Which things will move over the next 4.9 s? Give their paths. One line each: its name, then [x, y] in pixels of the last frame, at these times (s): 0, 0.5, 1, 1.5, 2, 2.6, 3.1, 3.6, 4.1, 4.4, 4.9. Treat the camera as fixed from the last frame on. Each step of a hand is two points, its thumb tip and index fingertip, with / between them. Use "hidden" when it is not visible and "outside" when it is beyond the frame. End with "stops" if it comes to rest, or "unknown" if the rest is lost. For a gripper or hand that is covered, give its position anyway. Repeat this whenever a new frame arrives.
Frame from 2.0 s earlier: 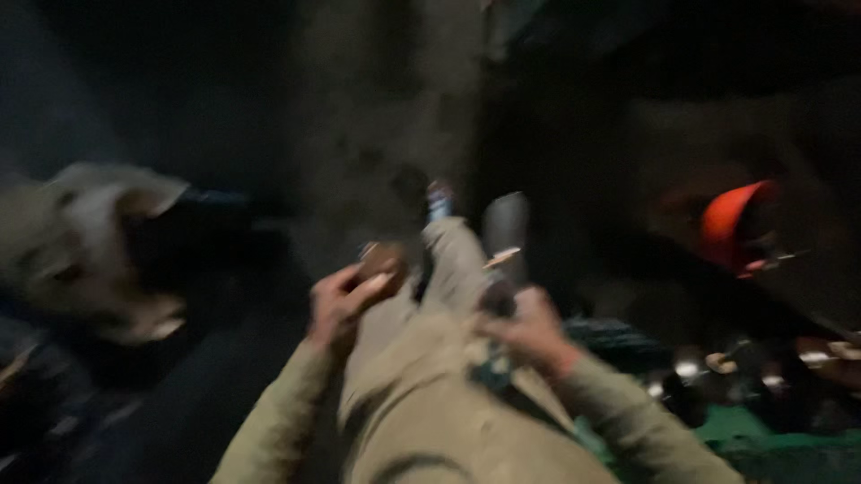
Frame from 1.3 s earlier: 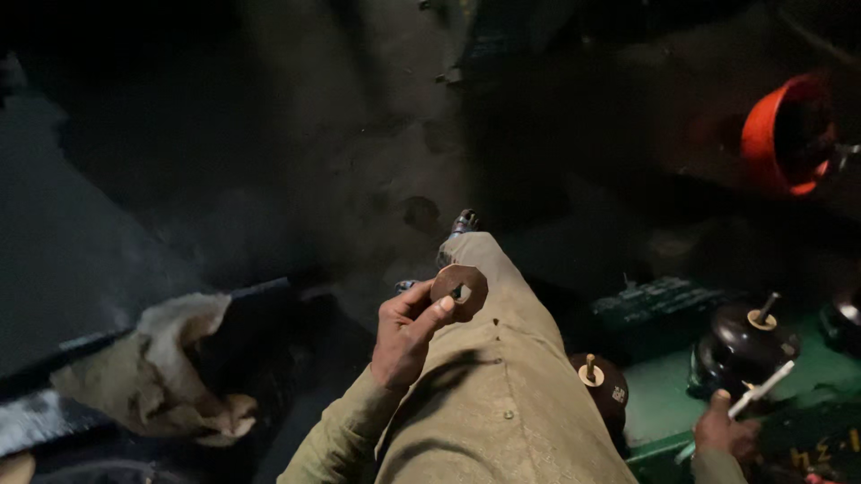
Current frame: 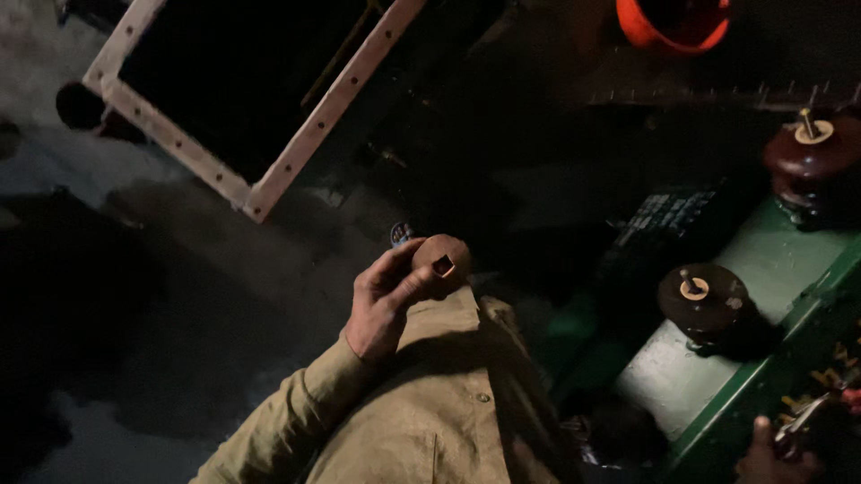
round brown cork gasket with a square hole: [441, 265] [470, 229] [424, 308] [338, 400] outside outside outside outside outside outside outside
left hand: [426, 273]/[428, 243] [453, 245]/[457, 220] [423, 340]/[404, 329] outside outside outside outside outside outside outside outside
right hand: [775, 390]/[821, 416] [681, 295]/[692, 278] [446, 297]/[423, 285] [354, 403]/[344, 391] outside outside outside outside outside outside outside

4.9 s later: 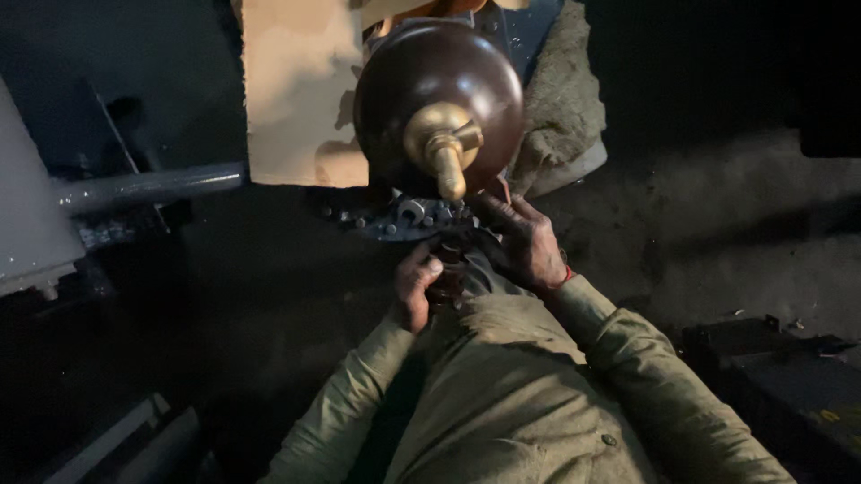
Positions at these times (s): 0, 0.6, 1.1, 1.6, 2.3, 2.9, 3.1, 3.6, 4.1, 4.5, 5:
round brown cork gasket with a square hole: [495, 195] hidden hidden [544, 293] [513, 302] [620, 341] [630, 342] [602, 313] [577, 312] [553, 293] [553, 293]
small brown porcelain bushing with a brass rod: [448, 273] [425, 318] [484, 395] outside outside outside outside outside outside outside outside
left hand: [433, 259]/[449, 230] [434, 360]/[415, 282] [482, 431]/[443, 338] [603, 471]/[569, 374] outside/[571, 404] outside/[557, 433] outside/[570, 428] outside/[635, 464] outside/[612, 438] outside/[626, 466] outside/[560, 478]
right hand: [479, 237]/[480, 202] [469, 159]/[469, 144] [488, 186]/[484, 172] [657, 405]/[677, 358] outside/[610, 409] outside/[673, 475] outside/[692, 481] outside outside outside outside

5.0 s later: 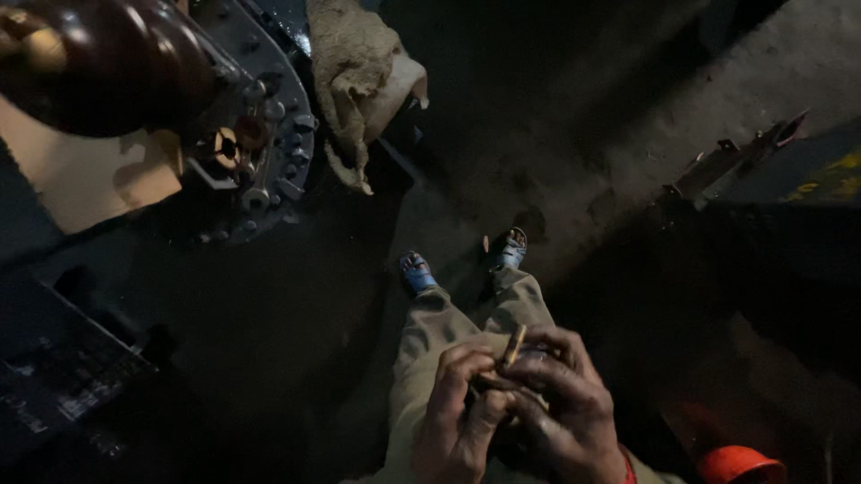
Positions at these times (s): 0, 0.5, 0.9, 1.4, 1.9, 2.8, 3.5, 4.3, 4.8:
round brown cork gasket with a square hole: [486, 243] [486, 243] [486, 243] [495, 267] [508, 300] outside outside outside outside
small brown porcelain bushing with a brass rod: [498, 397] [454, 400] [435, 359] [429, 317] [508, 341] outside outside outside outside
left hand: [487, 384]/[490, 362] [444, 370]/[453, 381] [427, 333]/[436, 339] [433, 304]/[428, 316] [503, 296]/[473, 297] outside outside outside outside
right hand: [507, 398]/[506, 372] [513, 359]/[521, 336] [515, 221]/[512, 207] [467, 183]/[465, 171] [547, 288]/[531, 270] outside outside outside outside

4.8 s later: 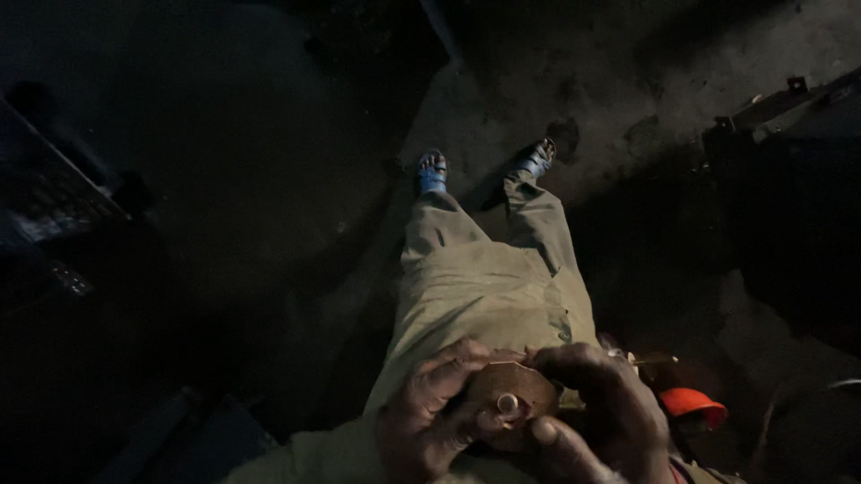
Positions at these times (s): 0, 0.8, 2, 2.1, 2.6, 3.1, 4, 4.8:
round brown cork gasket with a square hole: [511, 401] [536, 429] [557, 453] [572, 454] [588, 474] [581, 332] [579, 285] [563, 307]
small brown porcelain bushing with a brass rod: [506, 406] [532, 440] [553, 463] [569, 465] outside [576, 345] [577, 296] [560, 319]
left hand: [500, 420]/[520, 370] [524, 435]/[523, 413] [535, 471]/[544, 438] [542, 475]/[547, 437] outside/[574, 443] [583, 360]/[583, 311] [578, 280]/[583, 267] [556, 299]/[557, 295]
right hand: [546, 424]/[549, 372] [554, 421]/[550, 398] [580, 441]/[578, 415] [582, 444]/[578, 401] [597, 464]/[586, 433] [600, 328]/[591, 314] [591, 304]/[593, 296] [572, 311]/[571, 308]

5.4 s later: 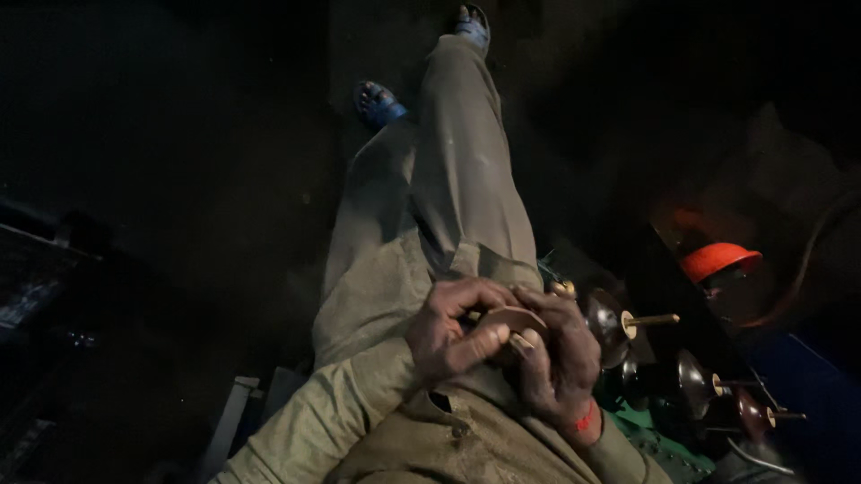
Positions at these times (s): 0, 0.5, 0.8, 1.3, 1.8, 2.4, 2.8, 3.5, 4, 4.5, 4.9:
round brown cork gasket with a square hole: [511, 329] [503, 336] [508, 399] [503, 357] [522, 349] [527, 337] [522, 314] [525, 338] [513, 368] [524, 327] [526, 306]
small brown porcelain bushing with a brass rod: [511, 343] [505, 349] [499, 407] [500, 377] [518, 364] [523, 354] [518, 334] [524, 357] [499, 388] [521, 349] [522, 326]
left hand: [498, 334]/[512, 314] [490, 341]/[505, 333] [517, 335]/[509, 341] [503, 359]/[511, 328] [508, 358]/[524, 309] [519, 342]/[528, 304] [519, 325]/[524, 290] [520, 341]/[528, 323] [510, 344]/[507, 348] [510, 333]/[528, 298] [518, 311]/[525, 274]
right hand: [529, 331]/[529, 312] [523, 325]/[525, 323] [538, 331]/[526, 331] [523, 364]/[528, 342] [538, 356]/[538, 322] [540, 342]/[545, 324] [549, 316]/[542, 299] [543, 336]/[547, 330] [519, 370]/[523, 353] [546, 336]/[544, 330] [540, 319]/[544, 301]

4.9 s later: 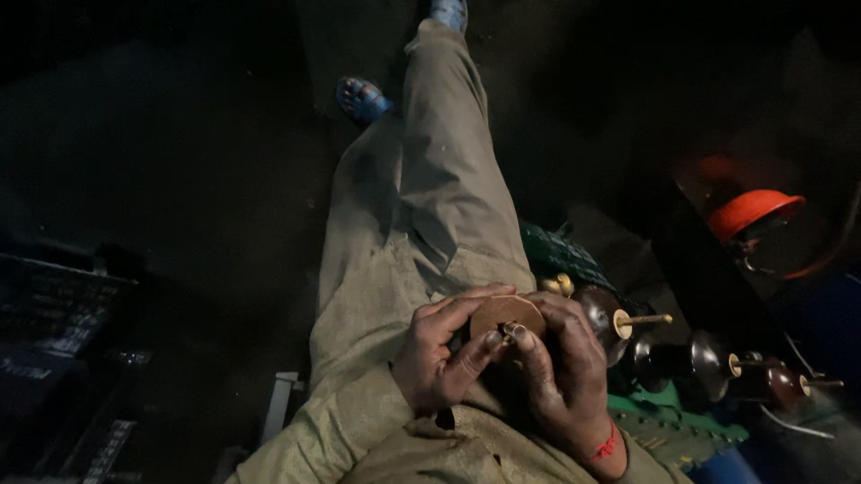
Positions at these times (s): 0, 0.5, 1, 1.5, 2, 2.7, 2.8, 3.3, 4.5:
round brown cork gasket with a square hole: [507, 324] [506, 310] [455, 203] [74, 213] outside outside outside outside [586, 344]
small brown porcelain bushing with a brass rod: [509, 339] [505, 323] [475, 244] [174, 208] outside outside outside hidden hidden
left hand: [494, 337]/[505, 292] [501, 321]/[513, 288] [472, 230]/[488, 210] [20, 251]/[69, 172] outside outside outside outside [588, 357]/[622, 317]
right hand: [523, 335]/[528, 315] [522, 321]/[529, 310] [454, 264]/[468, 193] [201, 243]/[87, 182] [23, 243]/outside outside outside [371, 236]/[398, 205] [599, 422]/[603, 426]

